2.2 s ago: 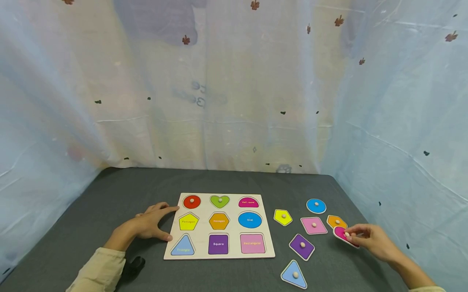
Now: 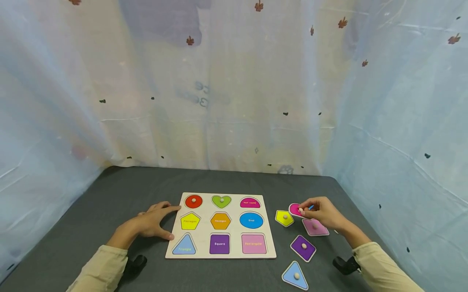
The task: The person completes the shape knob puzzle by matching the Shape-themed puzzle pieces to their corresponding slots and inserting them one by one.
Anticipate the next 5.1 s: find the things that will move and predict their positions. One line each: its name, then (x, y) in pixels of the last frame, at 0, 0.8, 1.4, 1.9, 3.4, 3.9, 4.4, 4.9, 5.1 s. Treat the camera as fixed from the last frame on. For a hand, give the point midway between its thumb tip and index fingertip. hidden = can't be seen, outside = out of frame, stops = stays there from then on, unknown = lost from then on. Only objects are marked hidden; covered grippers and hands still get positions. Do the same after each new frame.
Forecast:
magenta half-round puzzle piece: (299, 211) (287, 206) (279, 204) (272, 202) (251, 201) stops
right hand: (297, 213) (285, 208) (277, 206) (269, 204) (248, 202) stops

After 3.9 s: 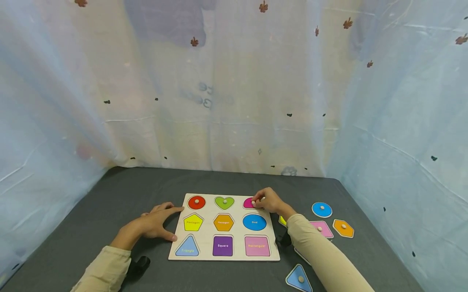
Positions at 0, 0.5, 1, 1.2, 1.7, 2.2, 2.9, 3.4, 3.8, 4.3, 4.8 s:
yellow pentagon puzzle piece: (282, 221) (282, 221) (282, 221) (282, 221) (282, 221) (282, 221) (282, 221) (291, 220) (291, 220) (290, 220) (286, 211)
right hand: (250, 204) (250, 205) (250, 205) (250, 205) (250, 206) (251, 200) (270, 203) (284, 216) (285, 219) (286, 221) (282, 211)

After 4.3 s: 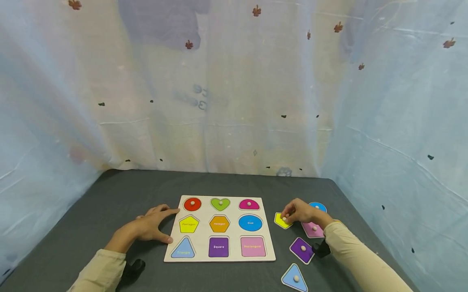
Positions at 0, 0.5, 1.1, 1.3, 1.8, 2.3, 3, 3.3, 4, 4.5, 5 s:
yellow pentagon puzzle piece: (283, 220) (279, 211) (265, 208) (260, 207) (249, 207) (242, 209) (229, 213) (226, 214) (217, 217) (211, 219) (205, 220)
right hand: (281, 222) (277, 212) (263, 209) (258, 208) (248, 209) (239, 210) (227, 214) (223, 216) (214, 219) (208, 220) (202, 221)

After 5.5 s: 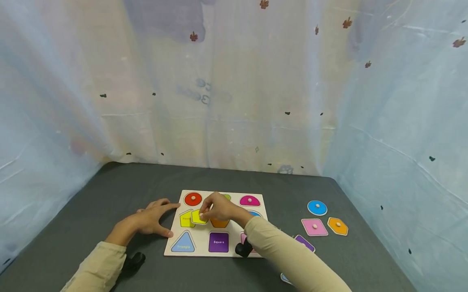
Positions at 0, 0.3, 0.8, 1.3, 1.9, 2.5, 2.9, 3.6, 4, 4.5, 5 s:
yellow pentagon puzzle piece: (200, 217) (195, 219) (192, 218) stops
right hand: (197, 218) (193, 219) (189, 220) (186, 220) (186, 221) (185, 221) (185, 221) (184, 220) (186, 213) (198, 207) (212, 205)

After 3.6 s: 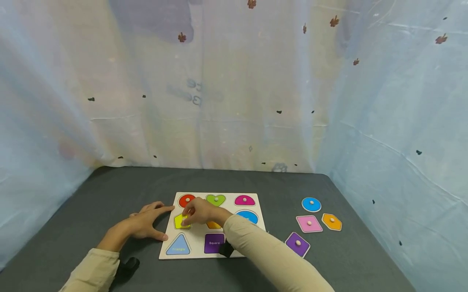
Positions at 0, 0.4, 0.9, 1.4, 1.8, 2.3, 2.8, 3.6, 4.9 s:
right hand: (179, 223) (180, 215) (192, 209) (206, 206) (222, 204) (238, 204) (258, 203) (290, 205) (327, 214)

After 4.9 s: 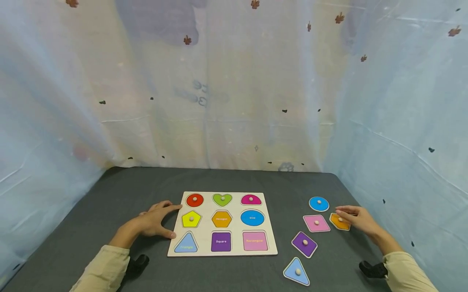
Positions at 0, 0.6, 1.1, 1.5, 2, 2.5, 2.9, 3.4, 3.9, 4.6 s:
orange hexagon puzzle piece: (339, 221) (339, 221) (339, 221) (339, 218) (333, 218) (327, 216) (320, 215) (309, 214) (296, 214) (278, 218)
right hand: (335, 213) (339, 220) (339, 220) (338, 218) (333, 217) (326, 216) (319, 215) (308, 213) (295, 214) (276, 218)

